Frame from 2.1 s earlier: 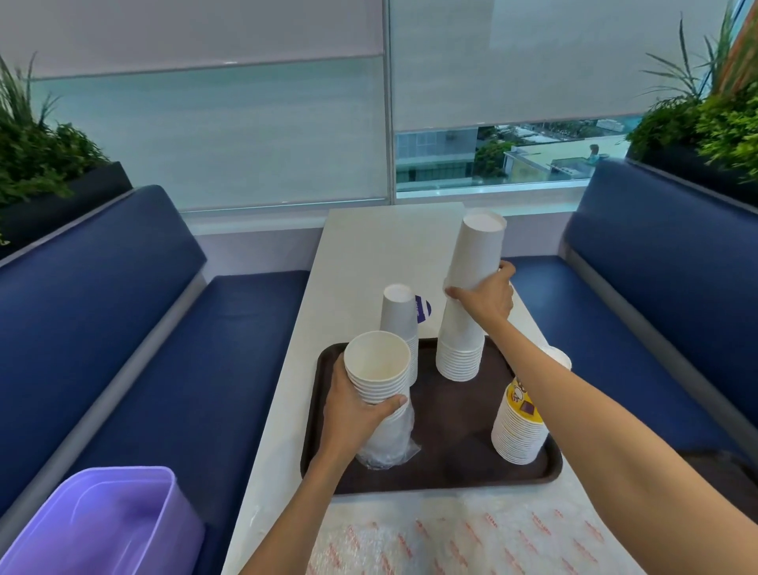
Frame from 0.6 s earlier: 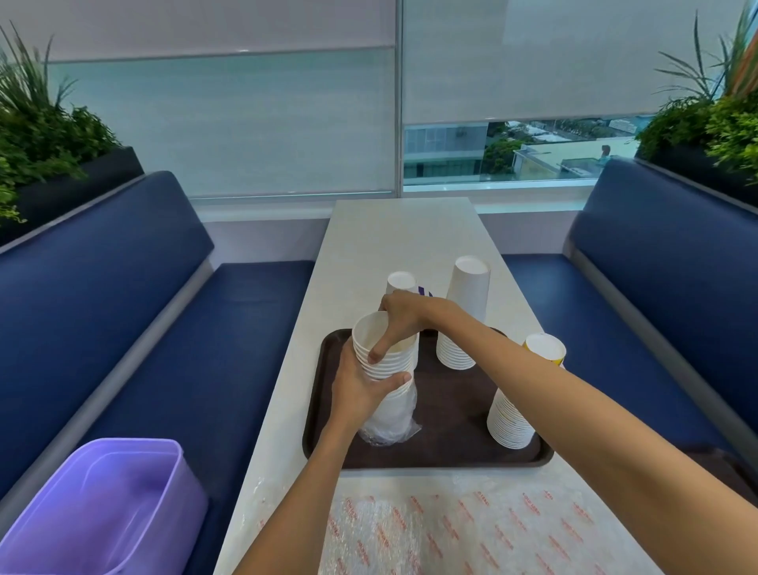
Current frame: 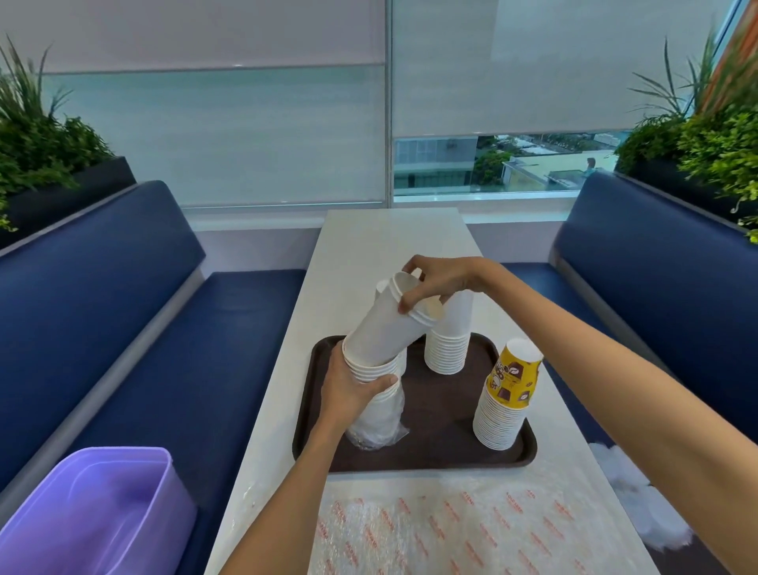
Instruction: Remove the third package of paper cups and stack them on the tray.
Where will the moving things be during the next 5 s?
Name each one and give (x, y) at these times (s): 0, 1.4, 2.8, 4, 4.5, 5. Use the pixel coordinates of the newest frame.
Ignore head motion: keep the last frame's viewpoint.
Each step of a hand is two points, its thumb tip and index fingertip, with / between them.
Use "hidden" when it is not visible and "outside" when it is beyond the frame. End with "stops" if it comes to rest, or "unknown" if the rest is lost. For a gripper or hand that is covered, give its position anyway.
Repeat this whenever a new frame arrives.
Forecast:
white paper cups: (388, 322) (453, 272) (443, 290) (443, 290) (443, 290) hidden
white paper cups: hidden (374, 336) (373, 325) (451, 210) (454, 249) (433, 276)
right hand: (396, 305)/(400, 275) (427, 290)/(484, 272) (355, 334)/(372, 305) (430, 252)/(470, 224) (430, 281)/(483, 259) (364, 298)/(377, 265)

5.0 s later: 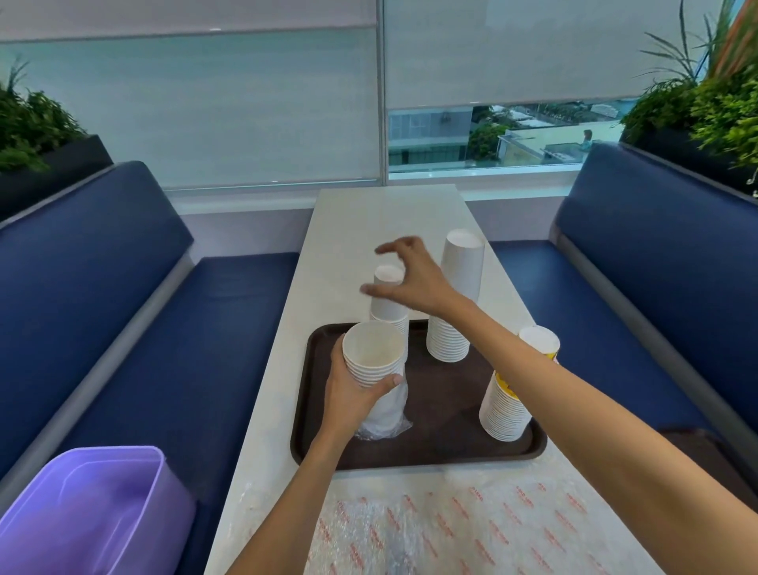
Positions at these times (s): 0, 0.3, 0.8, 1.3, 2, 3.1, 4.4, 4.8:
white paper cups: (373, 346) (366, 348) (360, 339) (384, 341) (425, 206) (488, 259) stops
white paper cups: hidden hidden hidden hidden (366, 359) (372, 353) (383, 348) (395, 336)
clear plastic cup sleeve: (384, 415) (388, 416) (386, 416) (380, 418) (381, 420) (385, 415) (403, 415) (387, 423)
left hand: (401, 377)/(351, 332) (402, 369)/(350, 337) (401, 368)/(351, 337) (396, 378)/(349, 338) (397, 377)/(348, 339) (400, 374)/(354, 336) (416, 377)/(367, 348) (396, 387)/(354, 356)
right hand: (362, 287)/(376, 251) (356, 371)/(361, 319) (351, 352)/(363, 314) (403, 327)/(400, 283) (414, 266)/(443, 211) (440, 241)/(497, 205) (368, 364)/(377, 323) (398, 324)/(402, 283)

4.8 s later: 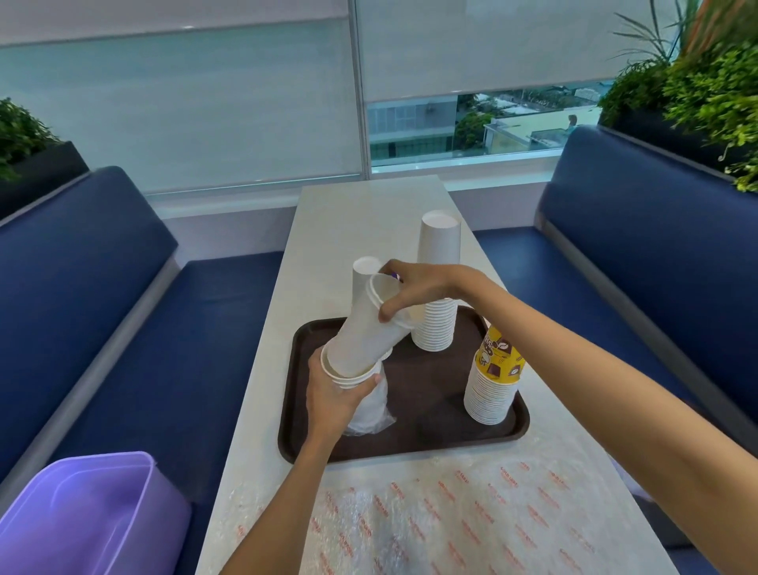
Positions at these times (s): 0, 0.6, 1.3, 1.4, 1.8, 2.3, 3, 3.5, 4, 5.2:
white paper cups: (371, 326) (369, 308) (442, 190) (438, 204) (433, 239) (433, 239) (433, 239) (433, 239) (433, 239) hidden
white paper cups: hidden (349, 365) (362, 360) (362, 360) (365, 357) (358, 360) (358, 338) (364, 353) (357, 251) (437, 235)
left hand: (378, 377)/(336, 350) (382, 379)/(330, 348) (388, 379)/(344, 349) (388, 378)/(345, 349) (395, 376)/(345, 341) (393, 370)/(341, 347) (387, 384)/(339, 353) (367, 385)/(319, 363) (374, 391)/(320, 356) (385, 393)/(323, 354)
right hand: (375, 315)/(378, 274) (400, 329)/(395, 287) (413, 232)/(458, 209) (410, 241)/(460, 217) (396, 240)/(427, 206) (352, 385)/(351, 328) (343, 334)/(353, 300) (387, 360)/(383, 309) (372, 304)/(381, 250) (356, 287)/(370, 257)

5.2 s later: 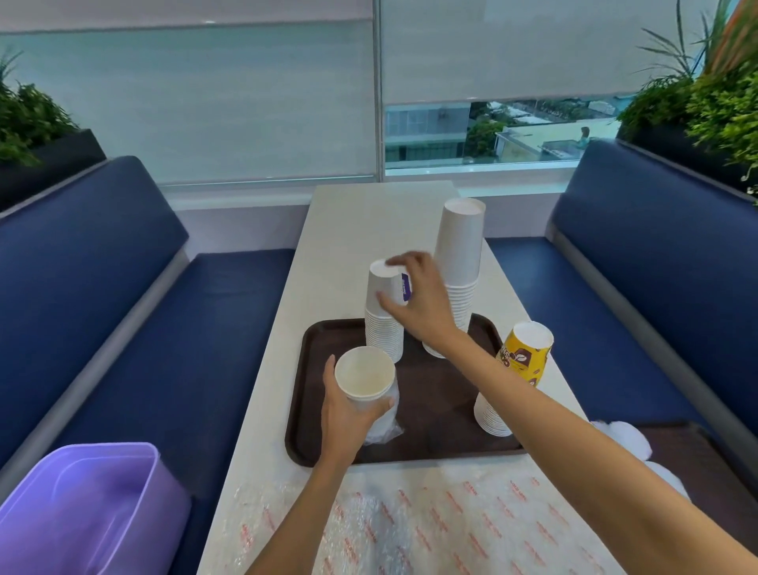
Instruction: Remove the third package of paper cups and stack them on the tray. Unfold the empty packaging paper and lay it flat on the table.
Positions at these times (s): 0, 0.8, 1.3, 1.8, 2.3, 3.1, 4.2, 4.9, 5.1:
white paper cups: (366, 382) (365, 382) (379, 378) (385, 379) (383, 375) (389, 379) (466, 177) (461, 234) (461, 234)
clear plastic cup sleeve: (383, 422) (385, 428) (384, 432) (388, 436) (389, 436) (372, 446) (374, 403) (379, 390) (359, 382)
left hand: (398, 398)/(335, 355) (401, 396)/(341, 367) (406, 393)/(353, 353) (406, 404)/(360, 353) (409, 395)/(356, 344) (401, 419)/(365, 364) (393, 381)/(349, 335) (379, 354)/(340, 335) (345, 348)/(319, 355)
right hand: (374, 290)/(389, 261) (361, 396)/(361, 353) (362, 369)/(371, 342) (370, 352)/(382, 345) (360, 354)/(371, 330) (412, 392)/(385, 346) (440, 204)/(485, 186) (417, 267)/(441, 248) (400, 349)/(413, 333)

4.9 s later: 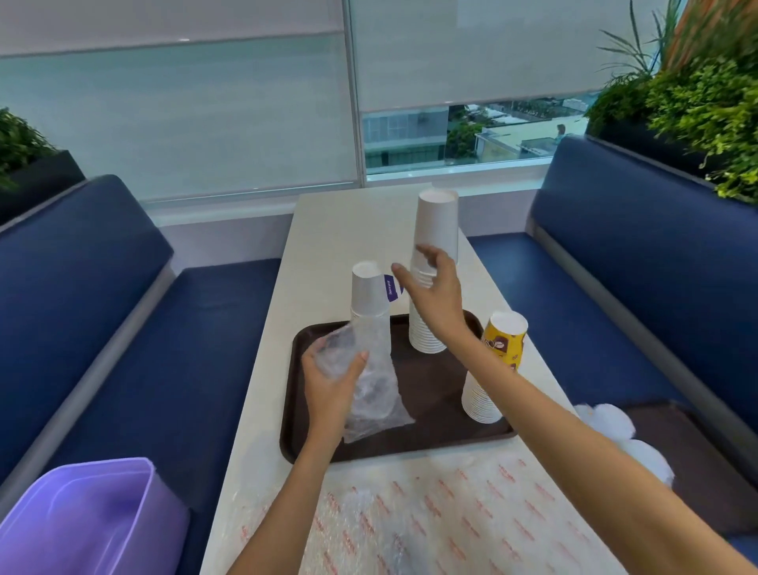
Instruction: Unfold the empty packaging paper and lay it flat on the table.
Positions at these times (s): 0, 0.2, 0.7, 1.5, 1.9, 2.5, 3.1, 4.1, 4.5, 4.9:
clear plastic cup sleeve: (367, 385) (347, 379) (357, 392) (362, 418) (371, 415) (392, 408) (350, 389) (395, 418) (387, 441) (370, 443)
left hand: (365, 351)/(327, 336) (331, 347)/(308, 356) (331, 371)/(334, 381) (265, 435)/(269, 447) (306, 389)/(284, 376) (370, 382)/(367, 383) (322, 369)/(322, 375) (308, 369)/(323, 366) (362, 358)/(355, 361) (310, 369)/(316, 375)
right hand: (396, 265)/(418, 246) (384, 344)/(396, 329) (398, 384)/(394, 383) (427, 363)/(431, 370) (405, 365)/(415, 363) (402, 335)/(399, 347) (421, 339)/(408, 325) (421, 337)/(407, 337) (385, 361)/(372, 366) (394, 407)/(413, 438)

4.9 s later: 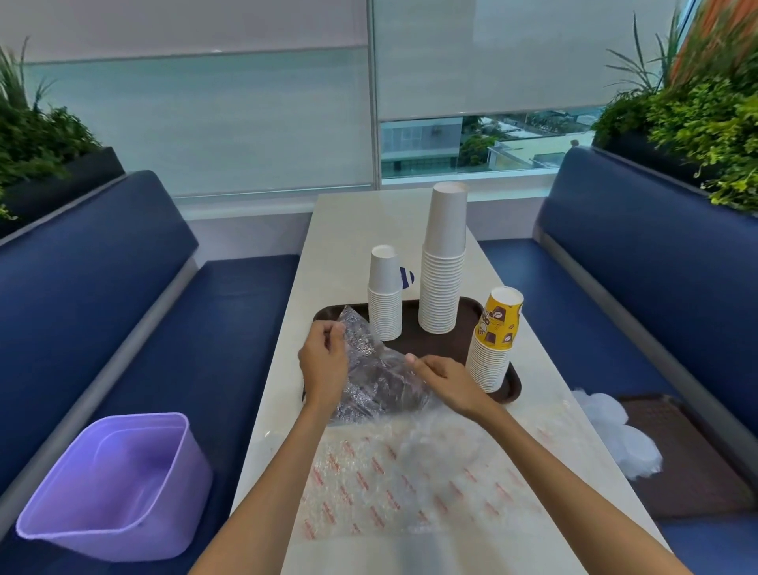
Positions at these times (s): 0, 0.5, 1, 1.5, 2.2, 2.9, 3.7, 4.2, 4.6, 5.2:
clear plastic cup sleeve: (385, 385) (384, 394) (363, 385) (381, 356) (389, 392) (395, 446) (411, 471) (432, 470) (419, 474) (427, 473)
left hand: (337, 323)/(342, 329) (308, 355)/(312, 367) (308, 362)/(308, 364) (293, 311)/(283, 315) (332, 330)/(333, 343) (299, 413)/(311, 432) (286, 456)/(293, 470) (278, 463)/(271, 468) (284, 452)/(280, 441) (315, 468)/(305, 451)
right hand: (407, 353)/(421, 386) (426, 361)/(442, 384) (386, 370)/(400, 331) (396, 332)/(394, 336) (416, 372)/(438, 389) (446, 398)/(463, 419) (432, 412)/(432, 422) (361, 420)/(361, 407) (315, 461)/(311, 441) (338, 474)/(337, 442)

